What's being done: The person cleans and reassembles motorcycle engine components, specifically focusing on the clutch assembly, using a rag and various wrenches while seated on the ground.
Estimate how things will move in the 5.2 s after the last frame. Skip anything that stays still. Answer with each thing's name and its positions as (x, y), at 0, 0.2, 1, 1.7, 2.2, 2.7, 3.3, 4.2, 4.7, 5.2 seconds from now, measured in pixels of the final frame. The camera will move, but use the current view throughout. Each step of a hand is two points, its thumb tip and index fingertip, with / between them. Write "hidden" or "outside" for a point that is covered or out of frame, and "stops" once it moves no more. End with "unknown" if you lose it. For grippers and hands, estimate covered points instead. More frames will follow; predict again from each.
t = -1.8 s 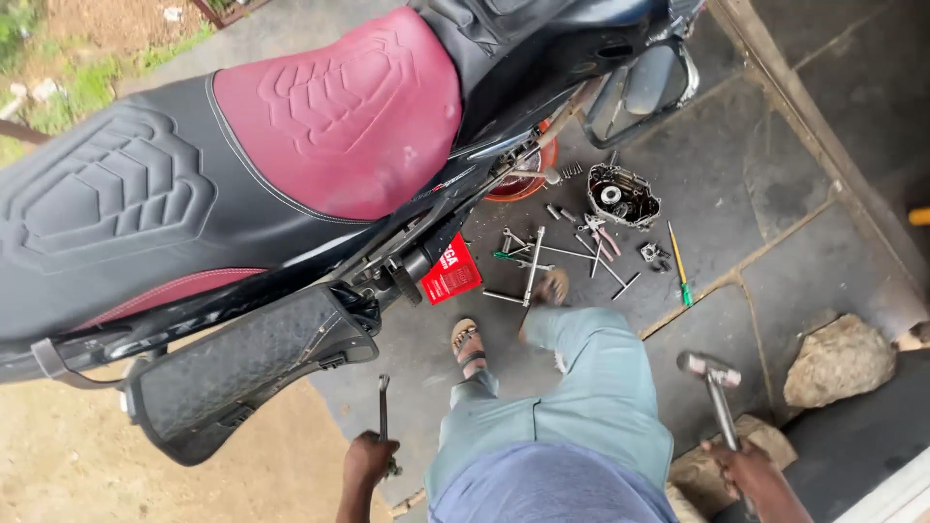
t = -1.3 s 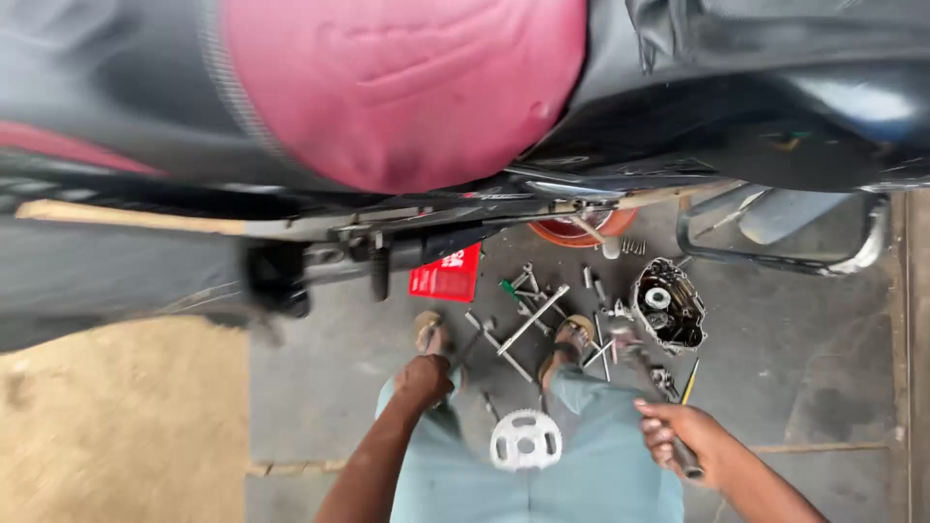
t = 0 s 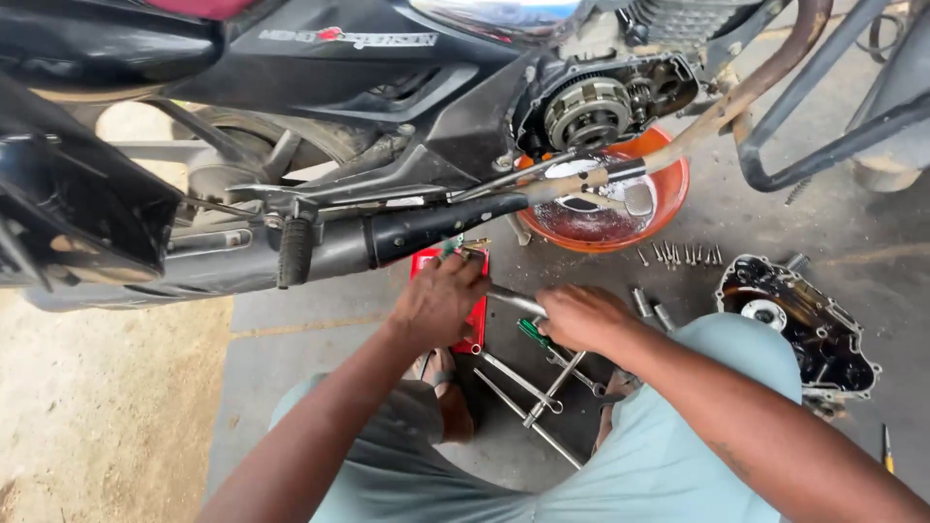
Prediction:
hammer with long steel handle: (520, 302) (517, 300) (471, 212) (423, 199) (412, 191) (431, 190) (457, 196) (472, 195) stops
small green rag: (459, 254) (458, 252) (369, 225) (276, 209) (270, 203) (311, 174) (358, 190) (371, 201) (382, 232) (394, 260)
left hand: (467, 334)/(486, 284) (486, 304)/(486, 289) (404, 240)/(400, 240) (320, 238)/(319, 224) (314, 227)/(308, 218) (354, 208)/(351, 190) (394, 220)/(394, 203) (413, 229)/(410, 201) (407, 250)/(352, 217) (399, 267)/(373, 220)
right hand: (544, 328)/(550, 312) (529, 325)/(539, 308) (515, 174)/(519, 179) (515, 161)/(506, 171) (517, 160)/(507, 168) (510, 162)/(503, 172) (510, 171)/(504, 182) (514, 170)/(507, 185) (513, 174)/(509, 181) (519, 177)/(516, 182)

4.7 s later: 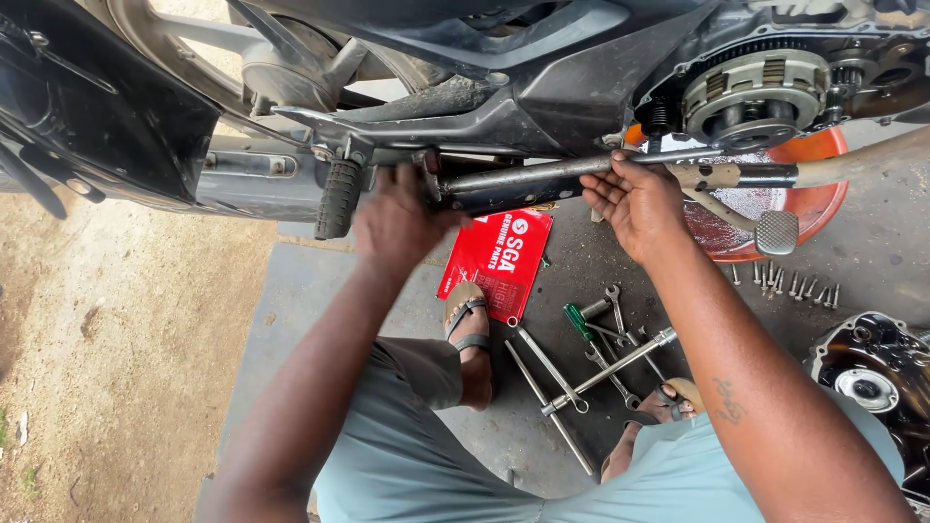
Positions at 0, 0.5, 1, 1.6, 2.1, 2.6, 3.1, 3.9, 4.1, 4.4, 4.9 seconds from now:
hammer with long steel handle: (552, 169) (551, 169) (552, 160) (554, 157) (566, 162) (574, 153) (566, 151) (574, 150) (564, 148) (537, 137) (528, 122)
small green rag: (439, 185) (444, 220) (437, 201) (478, 187) (479, 179) (427, 157) (438, 138) (425, 144) (417, 137) (390, 108) (381, 76)
left hand: (462, 216)/(407, 161) (448, 229)/(431, 167) (463, 223)/(414, 132) (490, 193)/(489, 149) (487, 189)/(483, 146) (473, 179)/(481, 167) (478, 173)/(481, 162) (474, 171)/(473, 171) (465, 166)/(469, 159) (444, 144)/(456, 120) (429, 115)/(443, 83)
right hand: (618, 151)/(608, 159) (623, 157)/(617, 163) (652, 152)/(623, 170) (630, 262)/(627, 270) (702, 245)/(689, 254) (752, 119)/(738, 135) (737, 104)/(728, 124) (717, 107)/(741, 126) (717, 115)/(737, 133) (726, 121)/(719, 139) (723, 120)/(722, 146)

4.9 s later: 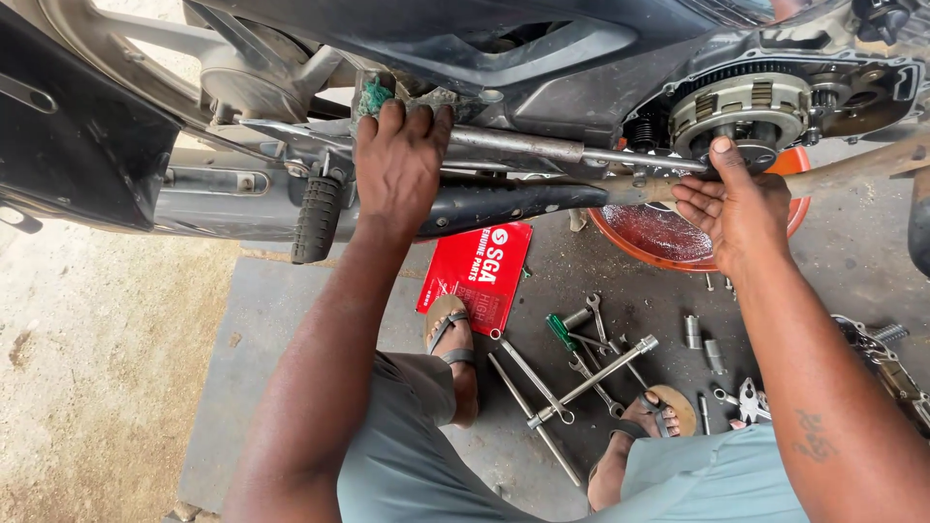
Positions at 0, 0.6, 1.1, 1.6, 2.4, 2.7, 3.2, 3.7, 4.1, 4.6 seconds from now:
hammer with long steel handle: (530, 145) (536, 173) (541, 164) (547, 167) (543, 177) (552, 168) (546, 160) (544, 163) (562, 161) (587, 157)
T-handle socket wrench: (578, 391) (578, 391) (578, 391) (578, 391) (578, 391) (578, 391) (578, 391) (578, 391) (578, 391) (599, 357)
small green rag: (375, 97) (395, 150) (409, 142) (402, 152) (373, 187) (349, 168) (418, 190) (459, 179) (496, 182) (504, 192)
left hand: (427, 137)/(441, 105) (443, 182)/(451, 152) (456, 178)/(463, 153) (453, 176)/(455, 166) (395, 204)/(353, 111) (416, 189)/(395, 125) (411, 195)/(383, 110) (448, 192)/(454, 165) (462, 211)/(480, 174) (472, 200)/(499, 151)
right hand: (719, 143)/(713, 166) (707, 150)/(711, 168) (714, 149)/(718, 166) (735, 138)/(723, 157) (677, 209)/(690, 195) (660, 225)/(679, 205) (661, 226)/(681, 203) (624, 292)/(628, 292) (588, 385)/(609, 381) (577, 379)/(614, 392)

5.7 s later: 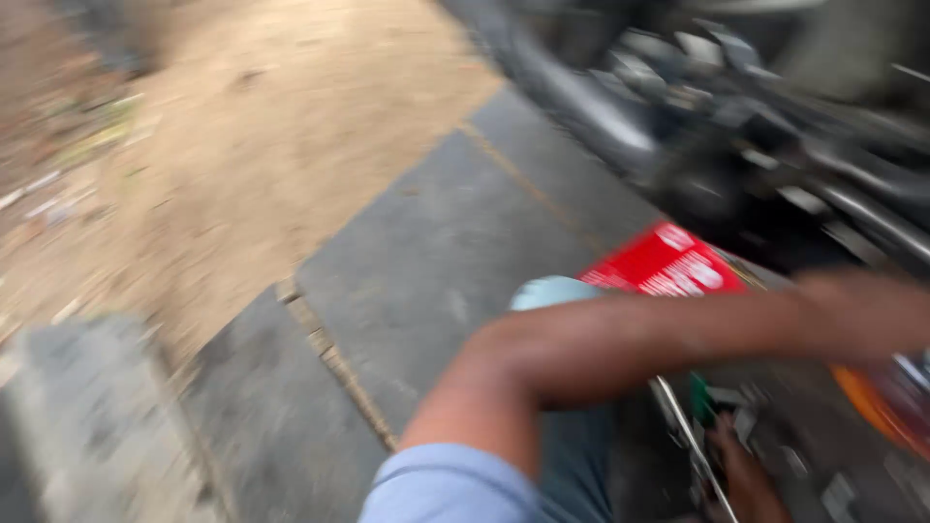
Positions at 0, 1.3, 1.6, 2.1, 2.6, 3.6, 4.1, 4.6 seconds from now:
hammer with long steel handle: (857, 211) (857, 211) (857, 211) (857, 211) (857, 211) (857, 211) (857, 211) (858, 252)
T-handle socket wrench: (683, 429) outside outside outside outside outside outside outside
small green rag: hidden outside outside outside (914, 507) outside outside outside
left hand: (917, 346)/outside outside outside outside outside outside outside outside
right hand: (712, 413)/(698, 426) outside outside outside outside outside outside outside

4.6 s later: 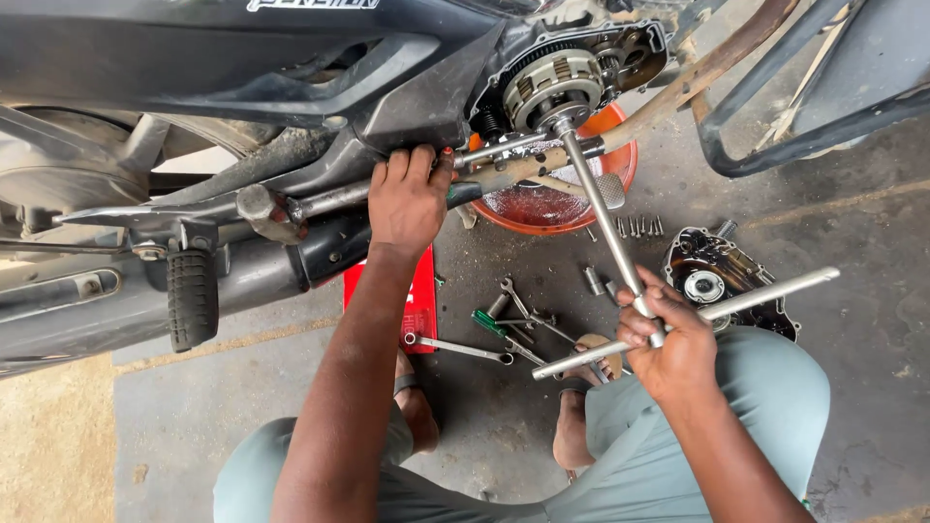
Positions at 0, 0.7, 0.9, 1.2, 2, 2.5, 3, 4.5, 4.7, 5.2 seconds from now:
hammer with long steel handle: (375, 189) (384, 187) (413, 180) stops
T-handle socket wrench: (618, 250) (605, 252) (612, 255) (619, 254) (611, 234) (616, 247) (610, 226) (592, 243) (589, 247) (588, 252)
long ring spanner: (459, 349) (459, 349) (459, 349) (459, 349) (461, 326) (492, 247) (475, 192) (507, 291) (523, 294) (516, 283)
small green rag: (450, 193) hidden hidden hidden hidden hidden hidden (384, 393) (405, 402) hidden
left hand: (445, 175)/(445, 159) (448, 181)/(450, 154) (450, 226)/(465, 204) (431, 324)/(434, 321) (434, 335)/(436, 330) (451, 301)/(460, 298) (420, 329)/(422, 310) (462, 411)/(453, 393) (482, 421)/(475, 392) (462, 393)/(465, 368)
right hand: (655, 295)/(636, 273) (640, 291)/(632, 272) (645, 295)/(637, 277) (653, 298)/(645, 281) (648, 290)/(640, 273) (666, 295)/(641, 279) (644, 273)/(635, 271) (624, 280)/(608, 278) (621, 286)/(608, 285) (621, 286)/(619, 273)

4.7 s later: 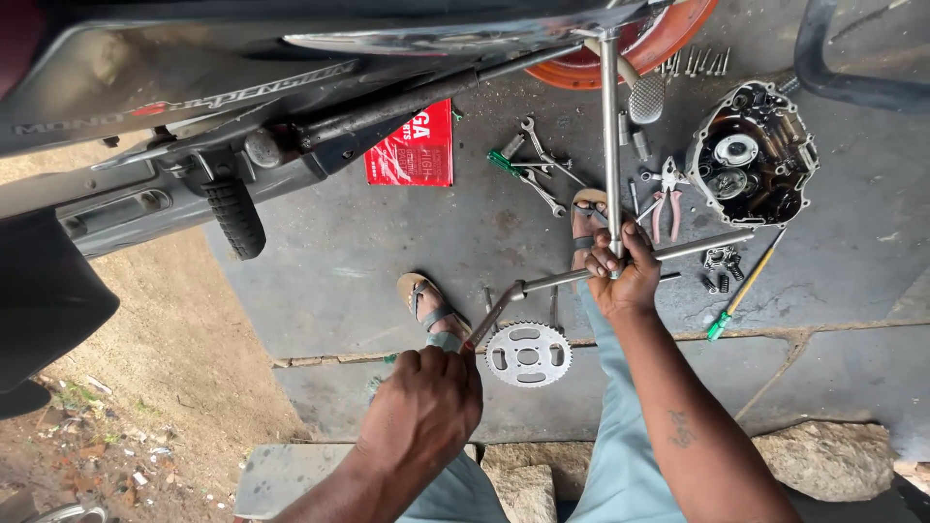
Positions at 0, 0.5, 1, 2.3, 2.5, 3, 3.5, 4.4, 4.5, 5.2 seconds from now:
T-handle socket wrench: (612, 174) (608, 185) (605, 188) (596, 179) (598, 179) (589, 191) (589, 184) (593, 194) (586, 181) (582, 193)
long ring spanner: (485, 324) (478, 320) (485, 326) (528, 351) (526, 350) (518, 339) (518, 336) (500, 343) (494, 341) (493, 333)
left hand: (450, 382)/(451, 352) (444, 340)/(451, 313) (457, 357)/(464, 324) (446, 341)/(441, 323) (447, 328)/(440, 323) (461, 331)/(442, 333) (450, 325)/(439, 324) (450, 307)/(445, 309) (446, 313)/(442, 309) (440, 311)/(437, 310)
right hand: (632, 227)/(620, 221) (630, 231)/(634, 213) (731, 216)/(693, 240) (716, 214)/(695, 248) (720, 217)/(698, 248) (699, 229)/(687, 248) (700, 226)/(690, 253) (704, 233)/(686, 242) (692, 225)/(671, 237) (688, 239)/(669, 248)

